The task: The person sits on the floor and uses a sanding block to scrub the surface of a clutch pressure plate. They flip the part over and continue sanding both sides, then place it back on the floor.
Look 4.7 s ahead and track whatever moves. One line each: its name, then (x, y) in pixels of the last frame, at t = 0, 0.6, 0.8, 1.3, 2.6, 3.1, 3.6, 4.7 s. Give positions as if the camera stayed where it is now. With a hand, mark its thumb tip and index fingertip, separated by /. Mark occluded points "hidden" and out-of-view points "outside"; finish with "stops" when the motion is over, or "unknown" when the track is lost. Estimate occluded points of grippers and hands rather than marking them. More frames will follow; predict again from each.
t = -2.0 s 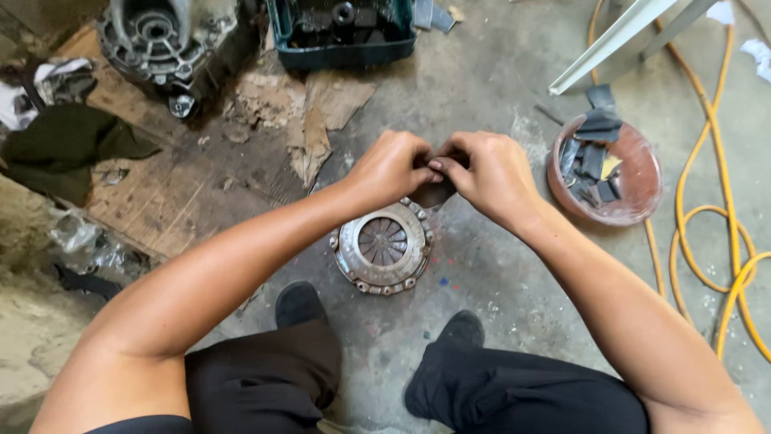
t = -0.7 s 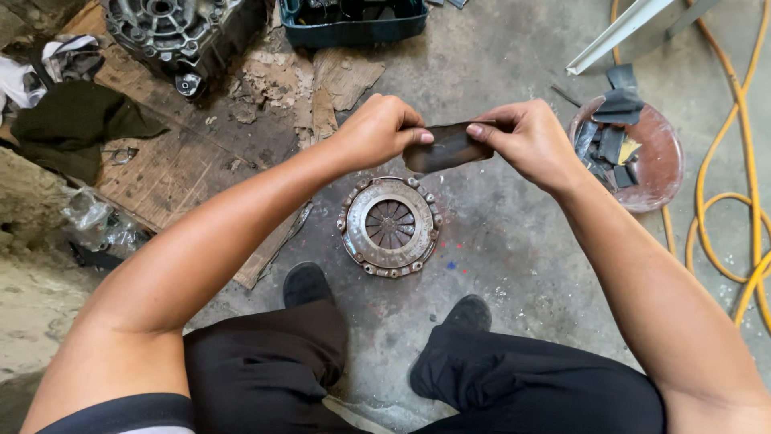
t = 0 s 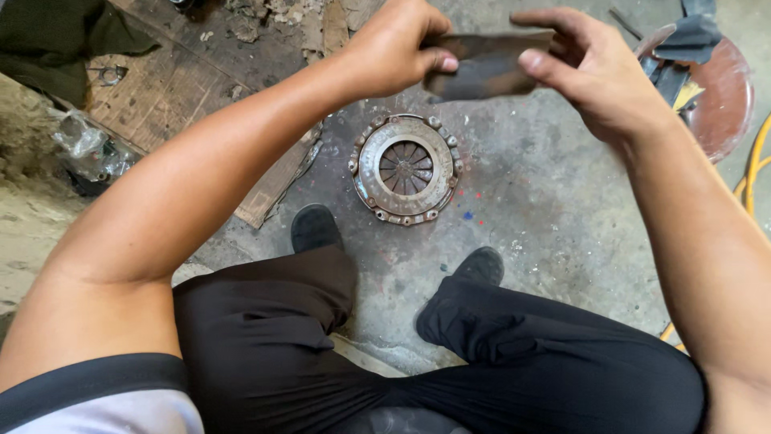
round metal clutch pressure plate: (406, 169) (406, 169) (406, 169) (410, 161) (425, 165) (450, 156) (446, 154) (439, 228)
worn folded sandpaper piece: (485, 66) (497, 102) (514, 102) (531, 158) (453, 154) (476, 143) (477, 149) (582, 209)
left hand: (451, 67)/(446, 56) (459, 86)/(446, 56) (417, 182)/(408, 157) (426, 196)/(408, 192) (398, 132)/(426, 141) (422, 169)/(406, 101) (426, 162)/(420, 131) (478, 170)/(457, 126)
right hand: (527, 70)/(520, 27) (506, 113)/(485, 99) (521, 113)/(504, 105) (534, 166)/(521, 149) (439, 166)/(457, 133) (461, 150)/(458, 125) (468, 155)/(460, 132) (573, 210)/(572, 172)

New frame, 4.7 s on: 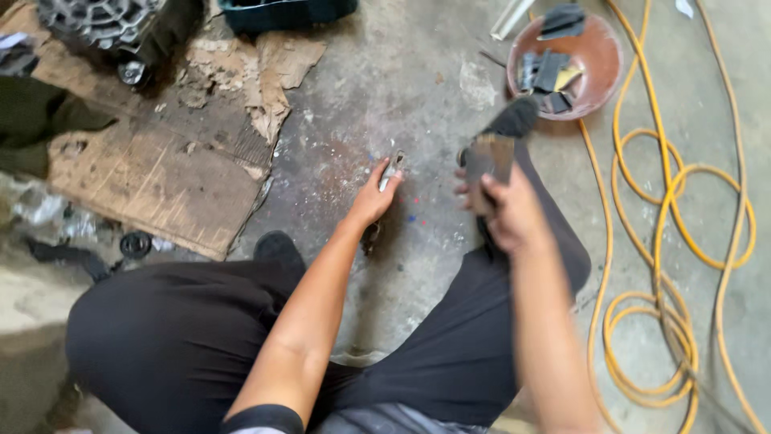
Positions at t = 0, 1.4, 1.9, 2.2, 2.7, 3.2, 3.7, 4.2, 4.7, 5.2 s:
worn folded sandpaper piece: (489, 172) (399, 233) (375, 230) (381, 224) (391, 215) (390, 220) (391, 218) (391, 223) (391, 216) (388, 212)
left hand: (412, 168)/(390, 142) (376, 189)/(373, 175) (364, 188)/(371, 178) (358, 180)/(368, 171) (380, 191)/(386, 178) (379, 191)/(386, 180) (379, 192)/(387, 180) (381, 193)/(387, 180) (381, 197)/(386, 180) (373, 195)/(378, 180)
right hand: (482, 173)/(475, 149) (398, 228)/(402, 214) (377, 235)/(376, 209) (376, 244)/(367, 215) (398, 227)/(380, 209) (397, 229)/(382, 214) (398, 231)/(384, 210) (399, 232)/(386, 210) (396, 228)/(384, 209) (391, 226)/(380, 207)

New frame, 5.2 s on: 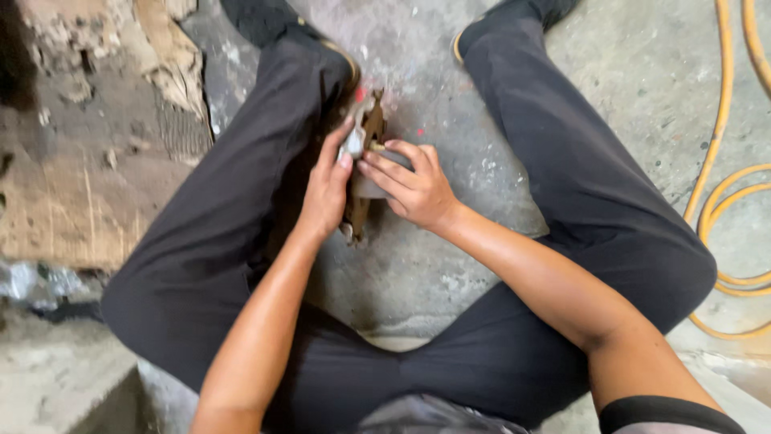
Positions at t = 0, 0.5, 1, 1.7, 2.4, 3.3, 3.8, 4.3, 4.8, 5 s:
worn folded sandpaper piece: (376, 172) (369, 190) (374, 185) (373, 202) (382, 189) (416, 148) (398, 154) (421, 132) (412, 130) (423, 125)
left hand: (347, 157)/(350, 123) (341, 154)/(348, 123) (345, 157)/(354, 124) (350, 160)/(359, 127) (359, 163)/(368, 131) (378, 180)/(359, 123) (378, 188)/(360, 125) (371, 172)/(360, 130) (365, 160)/(362, 131) (368, 164)/(363, 133)
right hand: (385, 188)/(361, 172) (381, 196)/(354, 180) (385, 197)/(359, 178) (389, 208)/(362, 189) (395, 203)/(372, 190) (426, 163)/(415, 132) (405, 173)/(384, 145) (423, 149)/(423, 124) (414, 148)/(410, 117) (420, 143)/(414, 119)

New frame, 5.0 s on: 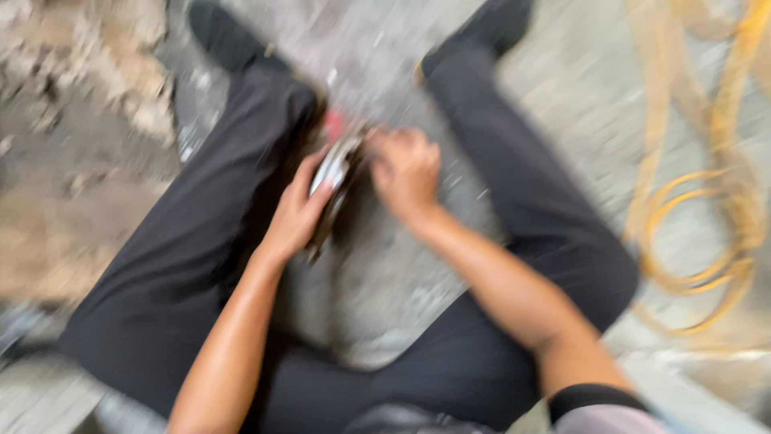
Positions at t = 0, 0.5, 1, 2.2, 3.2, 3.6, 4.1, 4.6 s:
round metal clutch pressure plate: (335, 188) (331, 194) (330, 189) (331, 192) (331, 192) (330, 192) (331, 198) (331, 207)
worn folded sandpaper piece: (381, 145) (371, 148) (375, 152) (366, 164) (365, 160) (365, 159) (426, 119) (386, 169)
left hand: (329, 184)/(323, 153) (322, 174)/(320, 148) (327, 177)/(324, 148) (323, 182)/(320, 153) (318, 186)/(318, 155) (317, 187)/(317, 155) (317, 185)/(314, 164) (329, 206)/(314, 168)
right hand: (379, 162)/(372, 140) (368, 160)/(367, 140) (368, 164)/(365, 151) (355, 180)/(345, 159) (354, 180)/(345, 161) (355, 180)/(344, 164) (423, 127)/(424, 108) (399, 151)/(393, 140)

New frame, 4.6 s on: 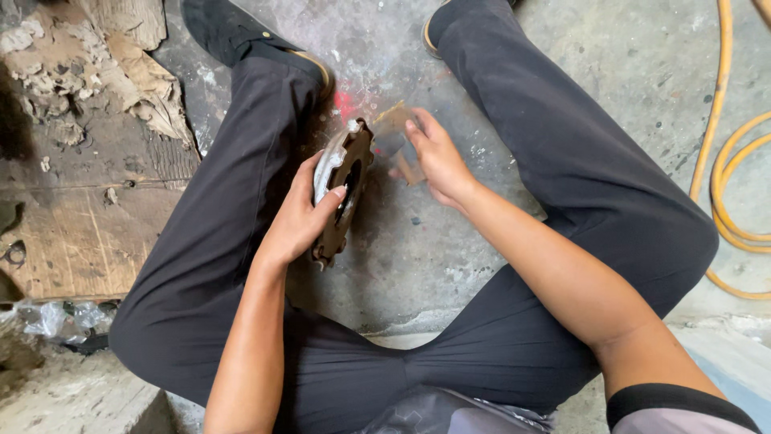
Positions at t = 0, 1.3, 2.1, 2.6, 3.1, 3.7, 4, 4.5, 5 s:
worn folded sandpaper piece: (399, 143) (409, 117) (360, 142) (364, 148) stops
left hand: (339, 191)/(321, 151) (337, 178)/(319, 159) (339, 183)/(321, 162) (339, 185)/(322, 163) stops
right hand: (410, 122)/(403, 110) (415, 109)/(410, 105) (382, 153)/(357, 134) (369, 165)/(354, 143) (371, 161)/(353, 145) (369, 169)/(352, 152) (373, 172)/(353, 154) (376, 167)/(356, 152) (370, 171)/(355, 159)

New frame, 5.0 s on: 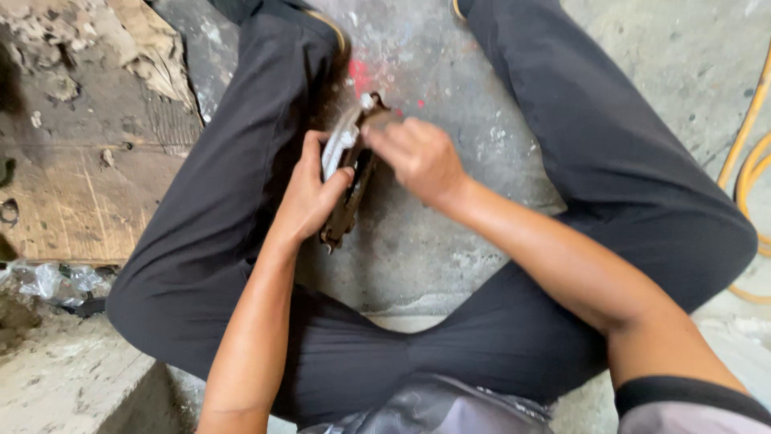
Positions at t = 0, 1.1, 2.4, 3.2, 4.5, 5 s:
worn folded sandpaper piece: (381, 124) (382, 124) (380, 124) (382, 119) (389, 138) (409, 137)
left hand: (349, 170)/(334, 141) (351, 171)/(336, 142) (349, 167)/(332, 138) (349, 169)/(334, 140) (353, 180)/(340, 142) (330, 165)/(323, 137)
right hand: (384, 148)/(369, 133) (394, 140)/(370, 123) (385, 147)/(368, 130) (385, 144)/(368, 127) (408, 150)/(389, 137) (415, 120)/(406, 105)

